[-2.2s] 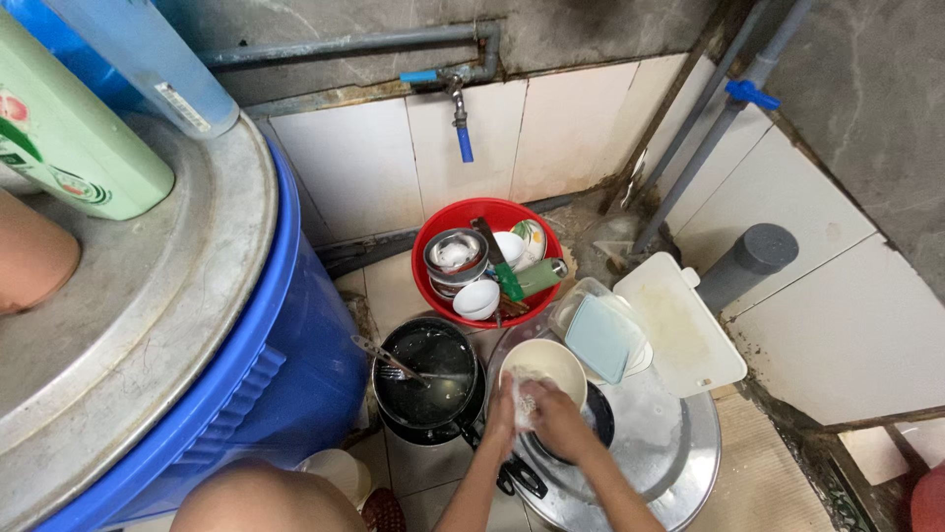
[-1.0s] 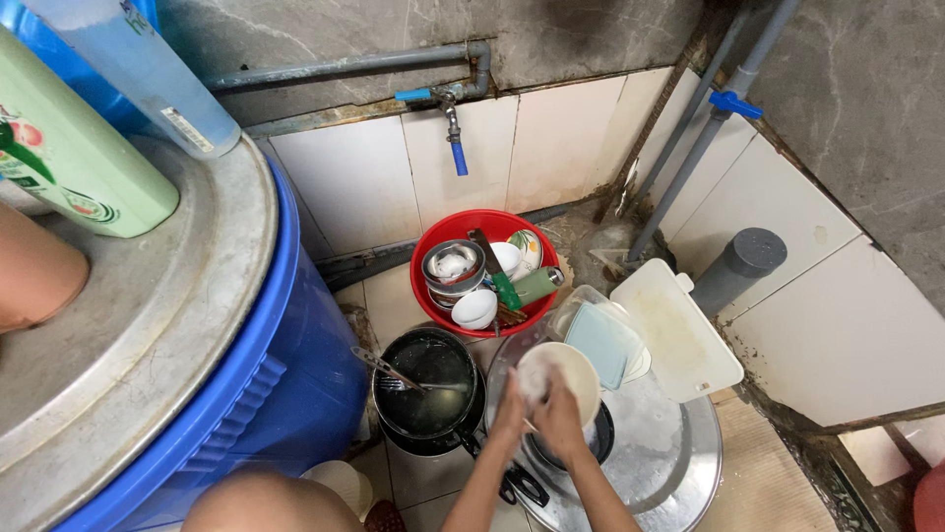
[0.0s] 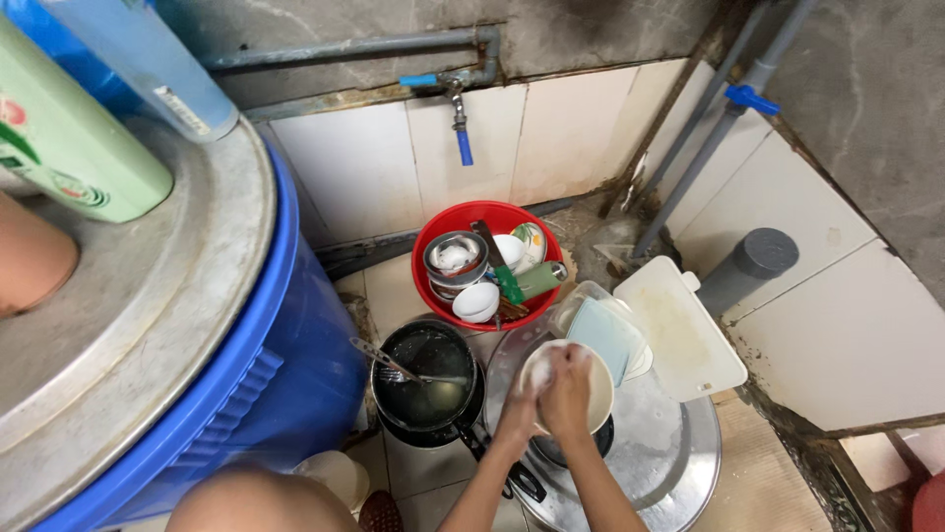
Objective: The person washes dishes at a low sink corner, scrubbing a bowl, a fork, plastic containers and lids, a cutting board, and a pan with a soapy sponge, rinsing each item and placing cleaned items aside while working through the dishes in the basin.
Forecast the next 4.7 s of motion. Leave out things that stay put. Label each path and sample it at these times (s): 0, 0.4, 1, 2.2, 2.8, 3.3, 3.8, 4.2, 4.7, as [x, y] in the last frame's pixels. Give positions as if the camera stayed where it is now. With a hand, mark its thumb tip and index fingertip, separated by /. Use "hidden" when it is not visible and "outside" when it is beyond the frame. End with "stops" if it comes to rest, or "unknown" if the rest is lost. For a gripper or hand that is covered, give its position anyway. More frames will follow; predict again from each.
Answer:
cream bowl: [567, 386] [545, 376] [554, 384] [552, 390] [564, 401] [566, 429] [564, 382] [571, 424] [583, 393]
soapy mesh sponge: [543, 369] [522, 385] [539, 381] [568, 352] [571, 385] [558, 399] [571, 380] [557, 396] [593, 394]
left hand: [527, 374]/[530, 367] [513, 368]/[520, 369] [519, 381]/[514, 362] [524, 404]/[516, 369] [532, 411]/[541, 362] [535, 423]/[557, 386] [540, 396]/[528, 350] [553, 415]/[563, 368] [559, 421]/[569, 371]
right hand: [554, 378]/[550, 348] [524, 397]/[528, 372] [536, 386]/[543, 375] [566, 368]/[569, 342] [573, 389]/[578, 365] [577, 400]/[578, 395] [565, 396]/[574, 391] [575, 402]/[564, 391] [580, 396]/[576, 387]

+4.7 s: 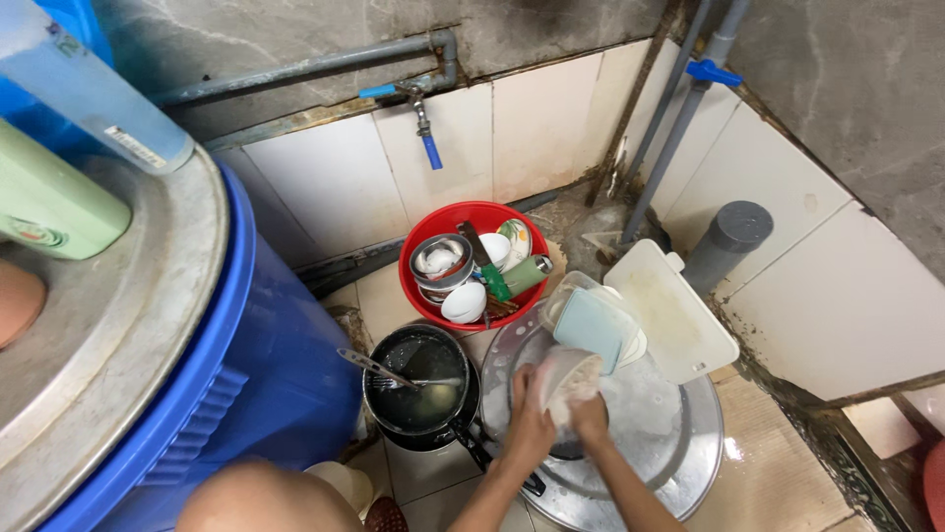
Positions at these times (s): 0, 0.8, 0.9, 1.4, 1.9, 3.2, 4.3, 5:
cream bowl: [567, 383] [547, 378] [551, 374] [544, 368] [547, 403] [559, 401] [575, 407] [540, 383]
soapy mesh sponge: [580, 383] [532, 388] [547, 368] [542, 367] [566, 395] [568, 391] [606, 370] [595, 374]
left hand: [543, 413]/[547, 362] [517, 372]/[525, 371] [524, 376]/[522, 354] [510, 375]/[504, 364] [501, 370]/[511, 380] [557, 417]/[565, 400] [564, 427]/[573, 419] [498, 369]/[522, 362]
right hand: [567, 386]/[564, 377] [526, 406]/[521, 380] [536, 402]/[535, 379] [525, 398]/[523, 369] [538, 406]/[537, 394] [558, 374]/[568, 368] [591, 356]/[580, 356] [581, 361]/[579, 348]

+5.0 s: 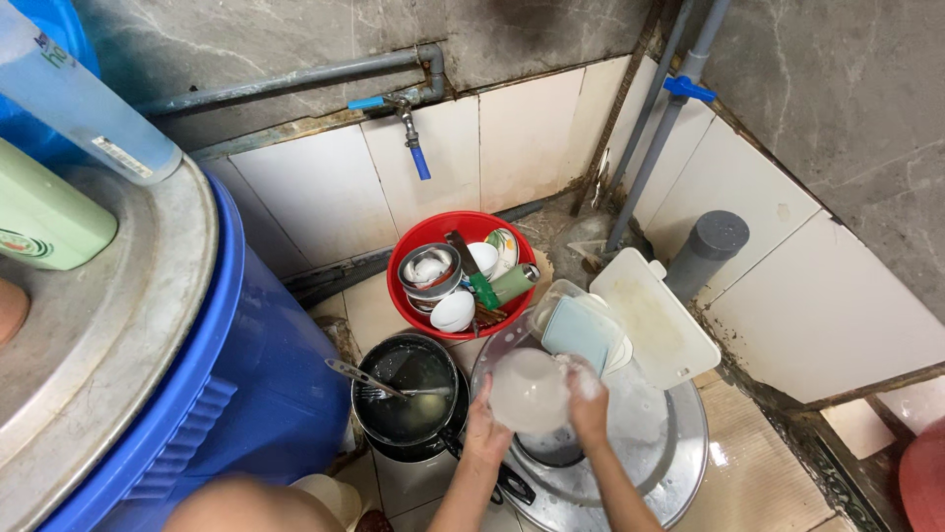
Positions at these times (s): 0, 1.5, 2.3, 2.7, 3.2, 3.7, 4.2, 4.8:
cream bowl: [529, 390] [518, 401] [556, 434] [512, 378] [548, 426] [505, 392] [504, 354] [414, 244]
soapy mesh sponge: [582, 380] [581, 372] [555, 376] [540, 412] [546, 371] [529, 379] [532, 376] [506, 359]
left hand: [487, 377]/[510, 369] [495, 384]/[517, 384] [548, 414]/[536, 406] [483, 365]/[505, 360] [539, 405]/[545, 400] [501, 385]/[512, 382] [508, 377]/[507, 374] [424, 262]/[431, 252]
right hand: [568, 367]/[566, 355] [588, 341]/[582, 335] [547, 379]/[541, 372] [534, 406]/[552, 380] [546, 374]/[543, 366] [525, 377]/[530, 360] [530, 366]/[529, 369] [521, 341]/[504, 342]

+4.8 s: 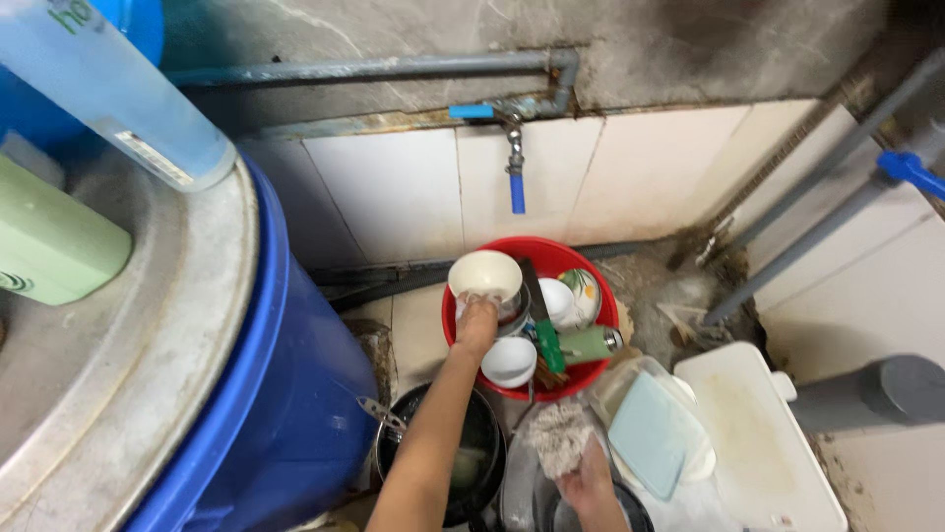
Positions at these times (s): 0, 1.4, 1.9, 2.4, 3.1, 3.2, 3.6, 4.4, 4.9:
soapy mesh sponge: [560, 436] [586, 473] [672, 507] [670, 500] [659, 509] [634, 500] [661, 503] [616, 517] [597, 529]
metal fork: hidden [542, 430] [621, 530] [644, 526] [653, 521] [626, 518] outside [574, 511] [571, 527]
left hand: [491, 304]/[502, 292] [563, 444]/[566, 451] outside outside outside outside outside [567, 517]/[565, 516] outside
right hand: [582, 420]/[561, 415] [593, 483]/[599, 466] [692, 489]/[689, 479] [662, 488]/[673, 473] [657, 496]/[651, 482] [642, 495]/[630, 484] [662, 494]/[664, 476] outside/[602, 504] outside/[590, 509]

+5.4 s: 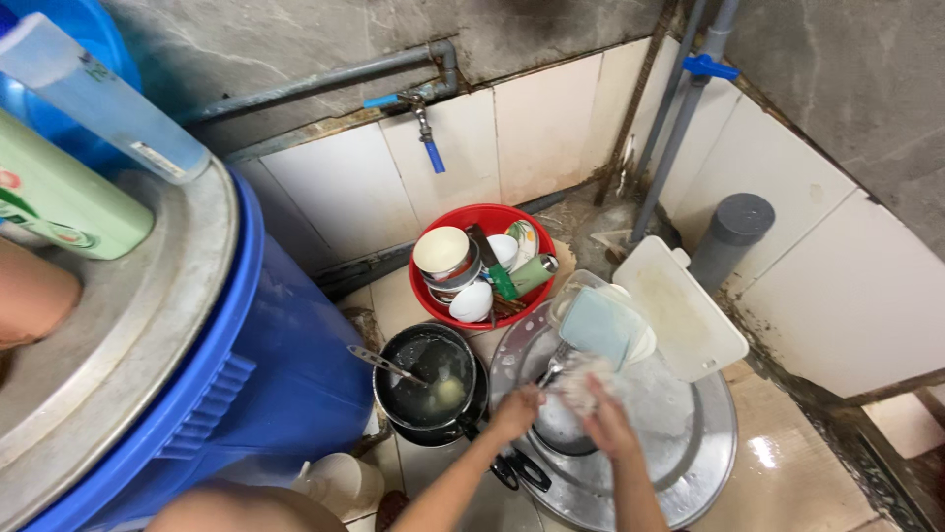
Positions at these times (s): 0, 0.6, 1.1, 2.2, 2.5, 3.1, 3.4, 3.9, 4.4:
soapy mesh sponge: [583, 383] [580, 380] [609, 382] [613, 374] [609, 381] [584, 369] [610, 359] [589, 365] [590, 372]
metal fork: [545, 378] [573, 377] [575, 416] [581, 419] [581, 418] [567, 397] [570, 410] [575, 380] [567, 404]
left hand: [546, 384]/[553, 393] [574, 396]/[579, 410] [552, 426]/[555, 441] [586, 443]/[585, 446] [573, 426]/[584, 446] [581, 400]/[591, 400] [565, 432]/[566, 447] [579, 402]/[590, 413] [577, 423]/[582, 424]
right hand: [583, 378]/[568, 379] [573, 377]/[571, 371] [611, 362]/[609, 360] [596, 364]/[609, 356] [613, 359]/[605, 360] [572, 369]/[582, 356] [599, 359]/[609, 345] [577, 363]/[593, 347] [571, 364]/[593, 360]

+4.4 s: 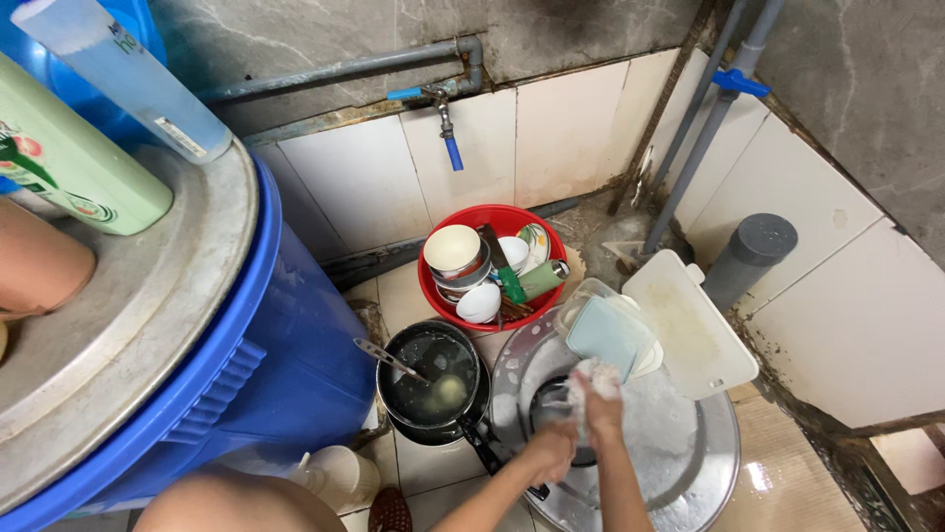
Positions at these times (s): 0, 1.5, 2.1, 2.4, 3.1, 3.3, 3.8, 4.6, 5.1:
soapy mesh sponge: [594, 381] [538, 324] [559, 376] [565, 394] [565, 417] stops
metal fork: [573, 412] [499, 308] stops
metal ladle: [403, 366] [403, 366] [410, 375] [427, 391] [470, 385] [470, 399] [473, 397] [476, 403] [477, 408]
left hand: [582, 432]/[587, 435] [482, 338]/[491, 336] [424, 381]/[423, 381] [438, 393]/[437, 395] [479, 376]/[485, 374] [451, 370]/[454, 365] [447, 360]/[440, 351] [429, 360]/[443, 389] [440, 362]/[442, 378]
right hand: [577, 373]/[599, 369] [522, 319]/[528, 318] [557, 351]/[562, 351] [569, 367]/[568, 367] [484, 422]/[476, 416] [498, 425]/[490, 431] [512, 431]/[508, 441] [511, 428]/[513, 444] [509, 434]/[513, 449]

